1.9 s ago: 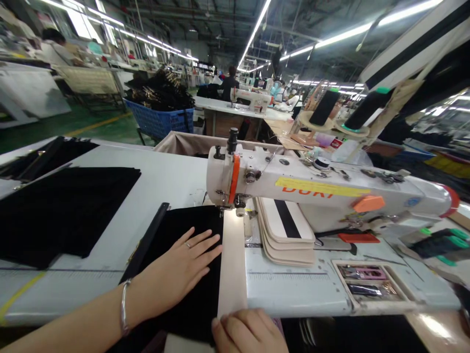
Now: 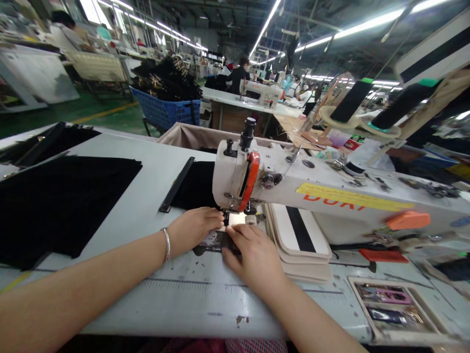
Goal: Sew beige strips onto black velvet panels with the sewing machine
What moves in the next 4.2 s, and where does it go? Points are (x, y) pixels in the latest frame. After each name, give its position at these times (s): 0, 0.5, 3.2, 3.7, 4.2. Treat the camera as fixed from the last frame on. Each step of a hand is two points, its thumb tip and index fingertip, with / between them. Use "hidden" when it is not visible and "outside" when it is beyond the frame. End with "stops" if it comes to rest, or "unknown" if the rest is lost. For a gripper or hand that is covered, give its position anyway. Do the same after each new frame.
beige panel with black stripe: (300, 229) (300, 229) (221, 294) (221, 287) hidden
left hand: (215, 225)/(223, 230) (216, 214)/(224, 220) (219, 246)/(230, 233) (220, 238)/(230, 226) (177, 217)/(187, 208)

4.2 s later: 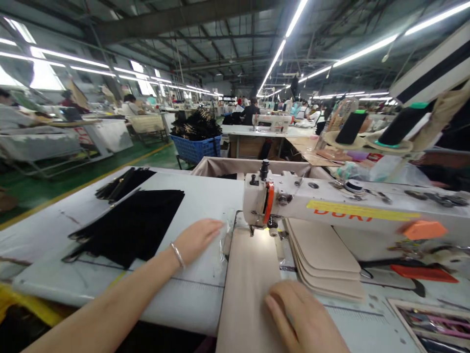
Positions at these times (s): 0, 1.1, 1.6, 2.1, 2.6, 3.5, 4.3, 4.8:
black velvet zippered panel: (132, 224) (201, 266) (190, 288) (192, 285) (219, 294) (221, 294) (218, 294) (220, 291)
beige panel with black stripe: hidden (252, 305) (253, 300) (256, 299) (272, 301) (269, 299) (274, 307) (275, 304)
left hand: (215, 232)/(222, 225) (229, 235)/(232, 234) (225, 240)/(217, 238) (234, 233)/(231, 229) (247, 234)/(244, 235) (249, 250)/(254, 244) outside (244, 310)/(266, 289)

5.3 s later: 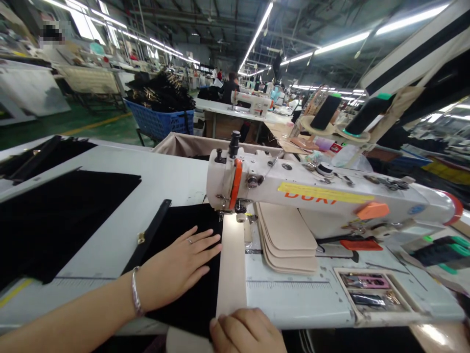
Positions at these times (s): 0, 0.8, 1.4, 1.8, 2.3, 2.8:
black velvet zippered panel: (180, 263) (182, 237) (186, 214) (188, 199) (191, 188) (190, 187)
beige panel with black stripe: (233, 272) (230, 248) (231, 233) (231, 225) (230, 218) (229, 219)
left hand: (207, 270)/(227, 252) (197, 297)/(214, 301) (203, 261)/(216, 262) (205, 238)/(217, 240) (210, 219)/(218, 223) (210, 217)/(219, 222)

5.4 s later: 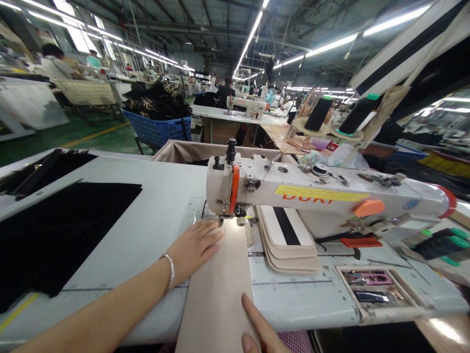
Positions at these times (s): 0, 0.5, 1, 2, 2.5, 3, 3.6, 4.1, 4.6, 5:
black velvet zippered panel: (66, 231) (39, 235) hidden hidden (177, 295) (180, 293) (181, 294) (179, 290) (172, 300) (175, 298)
beige panel: (220, 286) (217, 288) (218, 295) (220, 303) (238, 295) (237, 293) (236, 294) (237, 284) (238, 299) (238, 296)
left hand: (217, 245)/(225, 233) (107, 222)/(108, 215) unknown

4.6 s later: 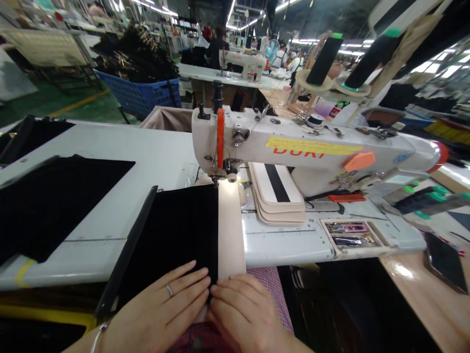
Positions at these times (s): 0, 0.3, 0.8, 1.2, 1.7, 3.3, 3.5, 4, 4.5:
black velvet zippered panel: (170, 243) (173, 242) (177, 229) (177, 207) (179, 188) (178, 156) (176, 158) (176, 153) hidden
beige panel: (231, 243) (231, 241) (229, 232) (226, 213) (226, 198) (224, 184) (223, 186) hidden hidden
left hand: (194, 304)/(212, 297) (188, 301)/(211, 294) (208, 235)/(224, 219) (202, 254)/(218, 236) (198, 232)/(215, 232) (206, 185)/(215, 188) (205, 186)/(213, 190) (208, 186)/(211, 182) (195, 190)/(199, 177)
right hand: (214, 319)/(210, 302) (221, 300)/(212, 298) (218, 271)/(209, 277) (212, 257)/(211, 248) (223, 235)/(212, 227) (219, 200)/(217, 189) (220, 201)/(216, 190) (260, 204)/(268, 185) (266, 199)/(269, 180)

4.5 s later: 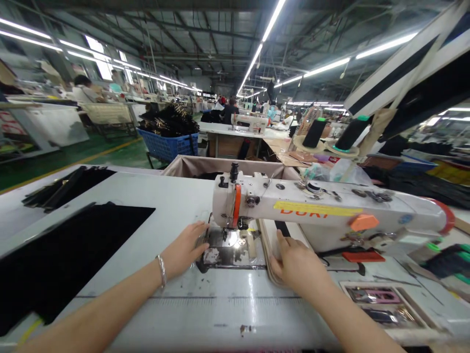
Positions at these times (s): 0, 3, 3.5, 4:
black velvet zippered panel: (73, 255) (81, 256) (105, 276) (140, 306)
beige panel with black stripe: (285, 241) (222, 309) (224, 317) (224, 313)
left hand: (207, 241)/(212, 226) (129, 217)/(129, 216) unknown
right hand: (277, 254)/(279, 232) (230, 268)/(221, 253) (230, 268)/(223, 253) (229, 263)/(225, 249)

